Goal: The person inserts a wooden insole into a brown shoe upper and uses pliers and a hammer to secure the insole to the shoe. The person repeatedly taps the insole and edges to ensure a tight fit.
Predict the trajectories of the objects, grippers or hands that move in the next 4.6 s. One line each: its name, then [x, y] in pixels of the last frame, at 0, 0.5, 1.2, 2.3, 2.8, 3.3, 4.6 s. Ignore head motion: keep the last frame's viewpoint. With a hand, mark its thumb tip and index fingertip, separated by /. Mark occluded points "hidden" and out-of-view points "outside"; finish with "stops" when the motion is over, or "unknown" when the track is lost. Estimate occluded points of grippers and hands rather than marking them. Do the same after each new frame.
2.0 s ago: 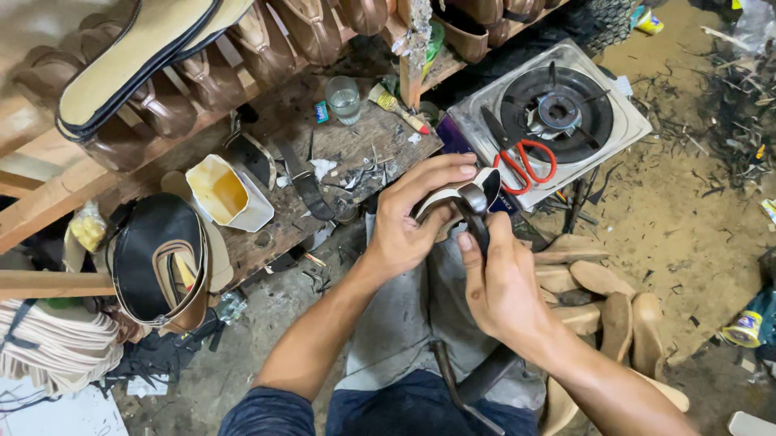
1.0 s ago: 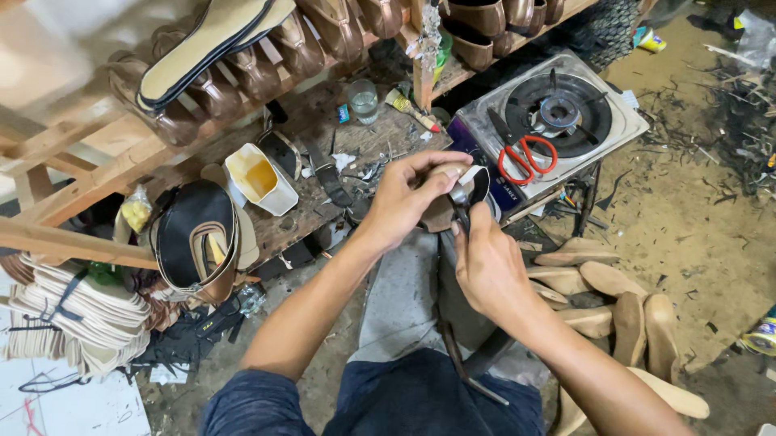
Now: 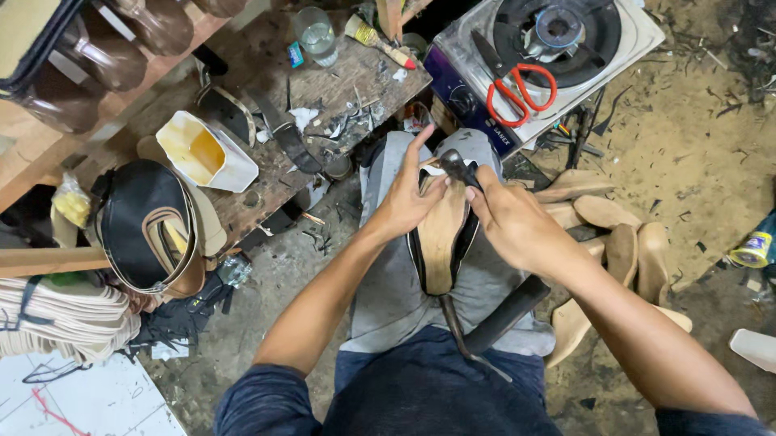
brown shoe upper on wooden last with insole: [439, 230] [437, 228] [433, 231] [428, 220] [435, 222] [434, 223] [450, 192]
black metal pliers: [468, 177] [517, 205] [453, 184] [414, 333] stops
cobbler's hammer with black handle: [495, 327] [495, 327] [495, 327] [530, 346] [484, 191] [501, 201] [494, 329]
left hand: [445, 183]/[427, 125] [444, 197]/[450, 163] [443, 197]/[445, 156] [435, 189]/[433, 154] [442, 189]/[447, 158] [438, 190]/[440, 158] [381, 165]/[345, 115]
right hand: [472, 192]/[485, 190] [476, 201]/[482, 192] [462, 205]/[479, 198] [568, 328]/[539, 319] [470, 217]/[485, 185] [456, 204]/[466, 189] [520, 247]/[500, 216]

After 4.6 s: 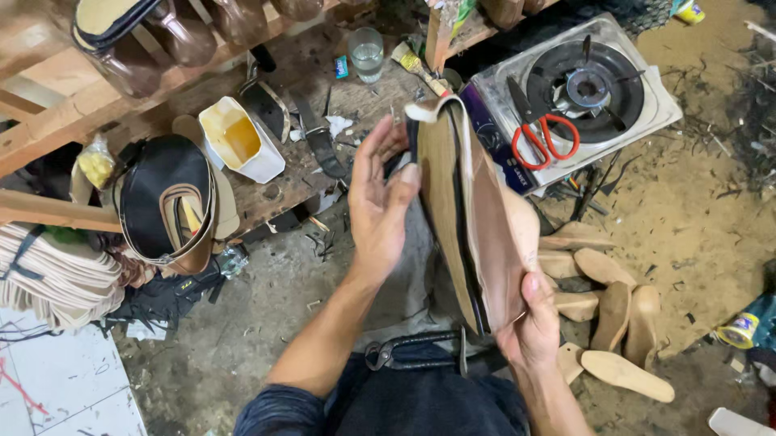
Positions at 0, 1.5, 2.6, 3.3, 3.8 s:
brown shoe upper on wooden last with insole: [467, 218] [444, 314] [429, 249] [456, 187] [438, 201]
black metal pliers: [410, 352] [410, 352] [410, 352] [449, 280] [495, 265]
left hand: [416, 177]/[388, 126] [416, 305]/[419, 272] [392, 227]/[428, 213] [468, 196]/[475, 161] [459, 226]/[479, 195]
right hand: [528, 282]/[510, 250] [488, 291]/[490, 283] [462, 267]/[456, 266] [438, 295]/[429, 278] [475, 275]/[473, 258]

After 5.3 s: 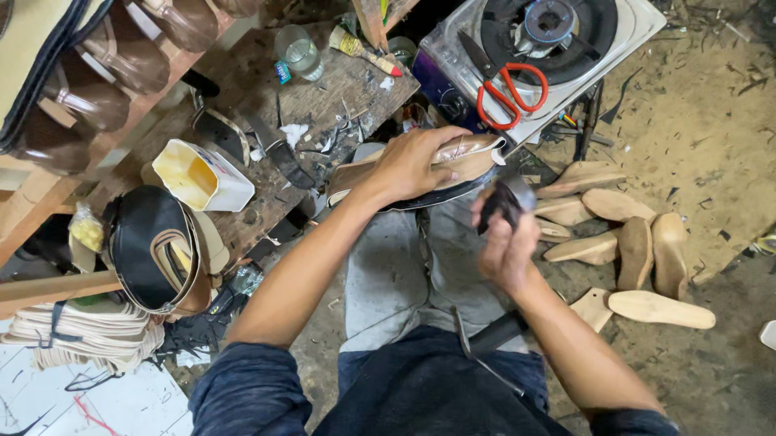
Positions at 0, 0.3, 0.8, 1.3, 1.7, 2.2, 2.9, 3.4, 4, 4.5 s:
brown shoe upper on wooden last with insole: [430, 172] [438, 158] [406, 174] [415, 195] [413, 164] [417, 157] [411, 168] [437, 204] [399, 176] [417, 182]
black metal pliers: [503, 208] [488, 208] [435, 248] [429, 267] [389, 221] [387, 218] [401, 238] [409, 330] stops
left hand: [452, 176]/[465, 132] [455, 158]/[457, 107] [366, 204]/[338, 172] [376, 248]/[375, 224] [360, 207]/[356, 180] [365, 184]/[367, 161] [375, 214]/[365, 165] [365, 236]/[377, 209] [396, 202]/[395, 170] [408, 212]/[412, 178]
right hand: [506, 213]/[498, 190] [488, 206]/[476, 200] [428, 244]/[429, 249] [419, 286]/[428, 276] [383, 235]/[397, 224] [385, 232]/[399, 218] [393, 245]/[393, 225] [487, 180]/[496, 144] [450, 242]/[450, 223] [474, 216]/[470, 214]

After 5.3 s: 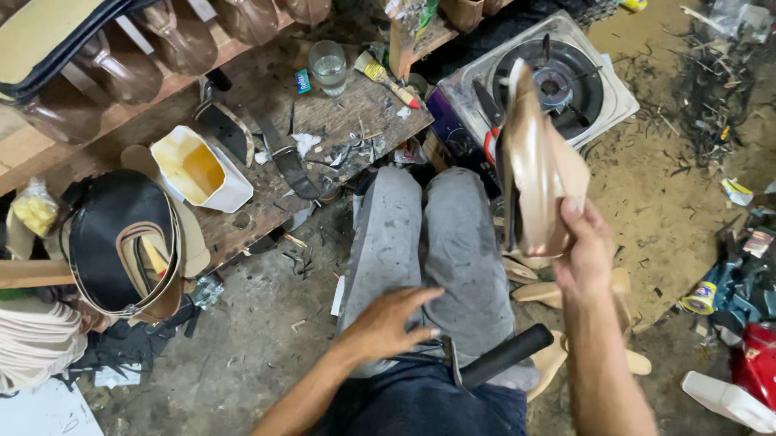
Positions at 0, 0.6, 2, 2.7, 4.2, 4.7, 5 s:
brown shoe upper on wooden last with insole: [537, 170] [601, 91] [439, 228] [473, 197] [480, 214] stops
black metal pliers: [418, 355] [418, 355] [418, 355] [356, 364] [541, 260] [545, 257] [519, 252]
left hand: [432, 337]/[437, 295] [409, 291]/[417, 282] [410, 205]/[413, 175] [484, 197]/[499, 148] [498, 211]/[511, 174] [496, 222]/[517, 172] [492, 234]/[520, 180]
right hand: [567, 207]/[562, 192] [621, 83]/[635, 64] [487, 254]/[463, 241] [375, 360]/[370, 350] [532, 282]/[516, 275] [527, 242]/[509, 250] [506, 254]/[490, 262]

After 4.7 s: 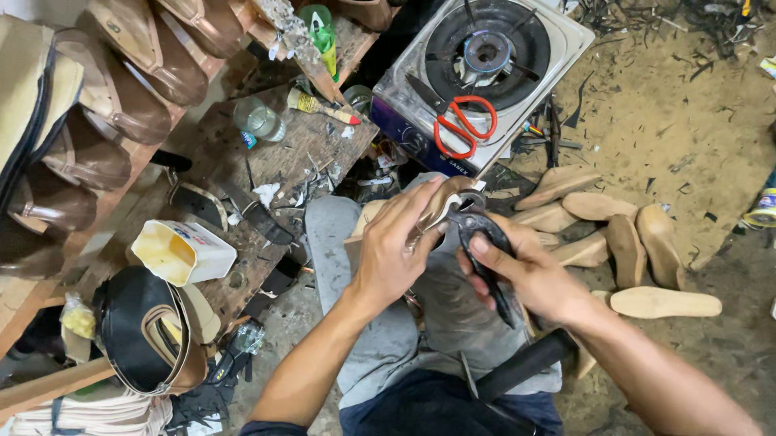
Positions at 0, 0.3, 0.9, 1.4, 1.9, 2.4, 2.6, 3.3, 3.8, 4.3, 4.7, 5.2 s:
brown shoe upper on wooden last with insole: [418, 220] [423, 223] [429, 223] [429, 224] [425, 221] [423, 219] [427, 220] [421, 223] [421, 229] [421, 233] [422, 236] [419, 244]
black metal pliers: [487, 254] [467, 254] [485, 244] [500, 228] [489, 214] [479, 215] [499, 213] [477, 213] [478, 218] [477, 218] [477, 226] [474, 231]
left hand: [441, 226]/[437, 174] [442, 238]/[443, 180] [448, 231]/[445, 172] [456, 226]/[465, 181] [452, 214]/[453, 167] [439, 199]/[443, 168] [445, 204]/[448, 172] [437, 204]/[441, 175] [440, 202]/[445, 175] [441, 198]/[451, 172] [439, 206]/[451, 179] [436, 208]/[451, 184]
right hand: [472, 239]/[463, 249] [459, 255]/[453, 265] [472, 251]/[478, 262] [496, 251]/[504, 230] [520, 248]/[505, 223] [492, 231]/[493, 218] [517, 236]/[513, 217] [498, 225]/[498, 214] [499, 230]/[496, 217] [496, 233]/[494, 218] [478, 239]/[494, 225] [463, 251]/[479, 233]

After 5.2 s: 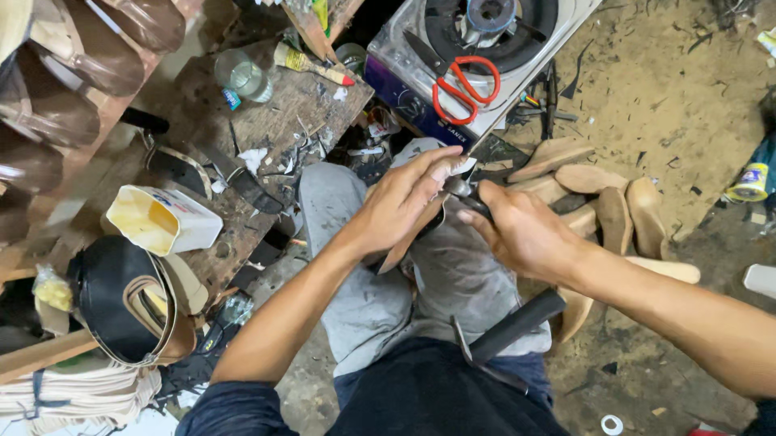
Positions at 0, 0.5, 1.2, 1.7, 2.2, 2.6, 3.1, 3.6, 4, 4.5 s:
brown shoe upper on wooden last with insole: [418, 212] [416, 217] [398, 220] [397, 228] [401, 232] [403, 241] [408, 242] [410, 246] stops
black metal pliers: [473, 200] [471, 202] [438, 346] stops
cobbler's hammer with black handle: [507, 329] [507, 329] [494, 343] [542, 254] [406, 210] [423, 212] [456, 220] [428, 187] [442, 187] [501, 260]
left hand: [438, 174]/[453, 149] [441, 182]/[457, 160] [389, 168]/[397, 132] [402, 192]/[401, 156] [401, 187]/[399, 152] [407, 191]/[404, 159] [407, 197]/[403, 157] [411, 198]/[408, 161] [399, 199]/[409, 165] [357, 170]/[418, 160]
right hand: [463, 220]/[479, 201] [467, 220]/[466, 211] [509, 348]/[494, 311] [555, 285]/[542, 241] [425, 238]/[423, 222] [435, 227]/[442, 208] [441, 232]/[446, 219] [428, 220]/[437, 207] [432, 219]/[441, 209] [457, 253]/[464, 231]

